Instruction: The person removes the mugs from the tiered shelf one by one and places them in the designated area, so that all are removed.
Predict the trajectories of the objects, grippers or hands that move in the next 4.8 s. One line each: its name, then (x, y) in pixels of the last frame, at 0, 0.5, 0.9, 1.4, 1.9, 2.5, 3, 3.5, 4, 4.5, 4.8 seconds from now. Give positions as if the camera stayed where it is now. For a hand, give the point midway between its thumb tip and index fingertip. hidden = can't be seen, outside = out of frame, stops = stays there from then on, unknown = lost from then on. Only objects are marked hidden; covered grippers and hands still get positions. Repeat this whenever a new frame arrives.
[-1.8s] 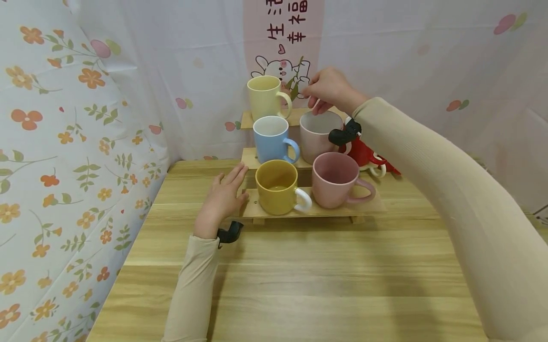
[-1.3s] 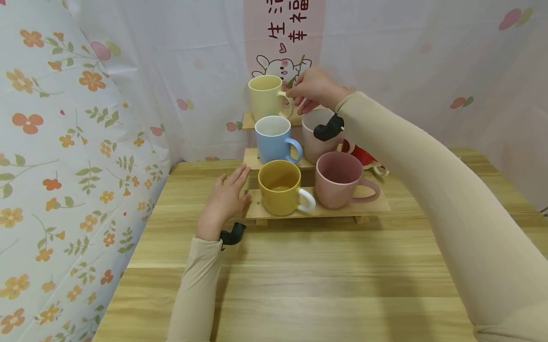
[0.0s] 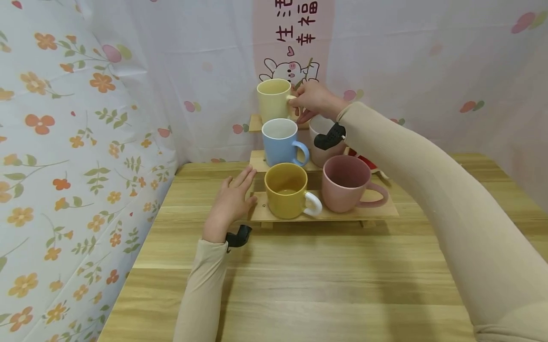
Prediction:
tall pale yellow mug: (275, 100) (278, 95) (283, 89) (300, 83) (322, 80) (350, 82) (376, 84) (396, 89) (422, 101) (441, 111) (450, 119)
right hand: (294, 105) (298, 101) (305, 95) (321, 89) (342, 86) (370, 85) (394, 87) (415, 93) (440, 106) (459, 119) (467, 128)

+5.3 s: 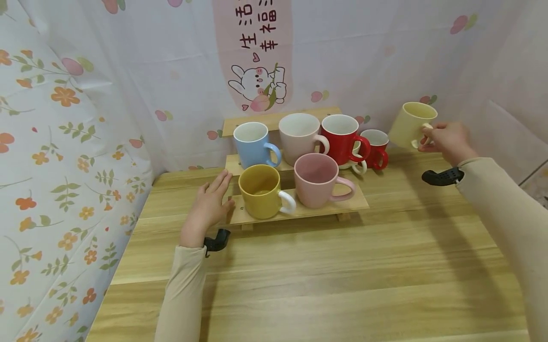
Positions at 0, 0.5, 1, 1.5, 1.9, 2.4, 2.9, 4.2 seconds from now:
tall pale yellow mug: (413, 125) (408, 135) (405, 144) (403, 145) (403, 145) (404, 146) (403, 140) (403, 140)
right hand: (425, 133) (418, 143) (410, 154) (408, 156) (408, 156) (409, 156) (415, 151) (383, 139)

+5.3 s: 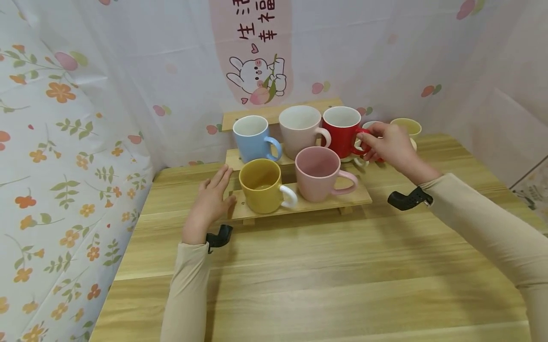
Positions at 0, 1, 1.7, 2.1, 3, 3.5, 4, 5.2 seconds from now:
red mug with white interior: (342, 131) (383, 136) (380, 160) (373, 168) (361, 166) (358, 164) (358, 161) (357, 159)
right hand: (362, 138) (408, 144) (403, 166) (395, 174) (376, 176) (370, 175) stops

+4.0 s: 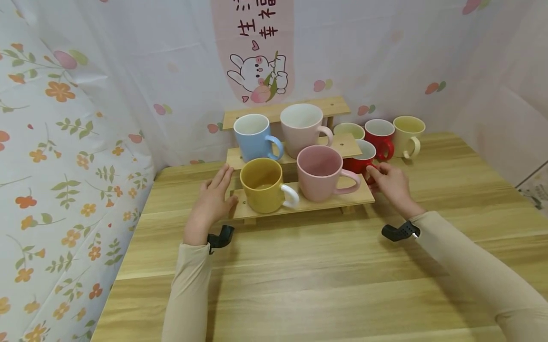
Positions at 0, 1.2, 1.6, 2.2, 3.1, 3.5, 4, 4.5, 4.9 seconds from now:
pale pink mug with white interior: (302, 128) (302, 128) (302, 128) (302, 128) (302, 128) (302, 128) (303, 128) (305, 127) (320, 125)
right hand: (373, 172) (373, 171) (376, 169) (383, 162) (360, 148) (341, 140) (328, 140) (331, 135) (345, 133)

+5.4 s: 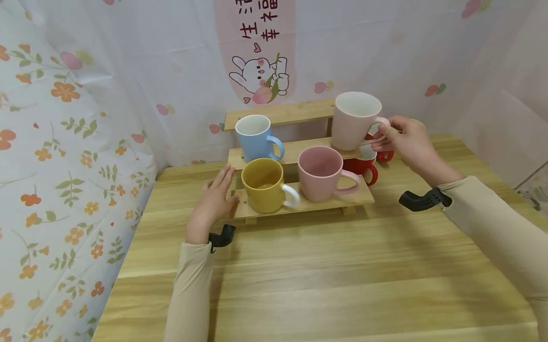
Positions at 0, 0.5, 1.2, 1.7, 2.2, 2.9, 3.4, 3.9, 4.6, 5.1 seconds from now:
pale pink mug with white interior: (355, 121) (394, 119) (410, 148) (403, 163) (401, 164) (400, 163) (397, 163) stops
right hand: (380, 128) (419, 130) (432, 158) (422, 174) (420, 176) (418, 174) (413, 176) (427, 167) (400, 169) (368, 171)

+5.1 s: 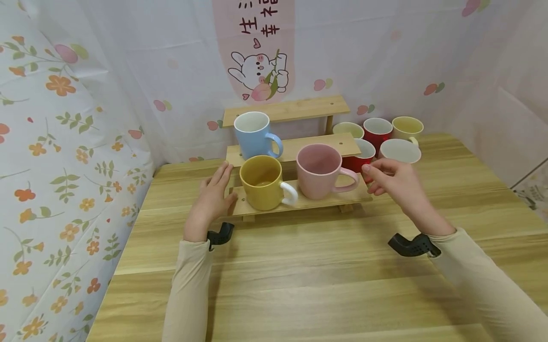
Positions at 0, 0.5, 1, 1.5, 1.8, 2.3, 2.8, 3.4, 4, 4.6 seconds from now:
light blue mug: (253, 135) (253, 135) (253, 135) (253, 135) (253, 135) (253, 135) (253, 135) (253, 134) (267, 122) (301, 112)
right hand: (368, 169) (356, 153) (339, 142) (316, 135) (302, 137) (284, 137) (276, 144) (273, 143) (288, 128) (322, 121)

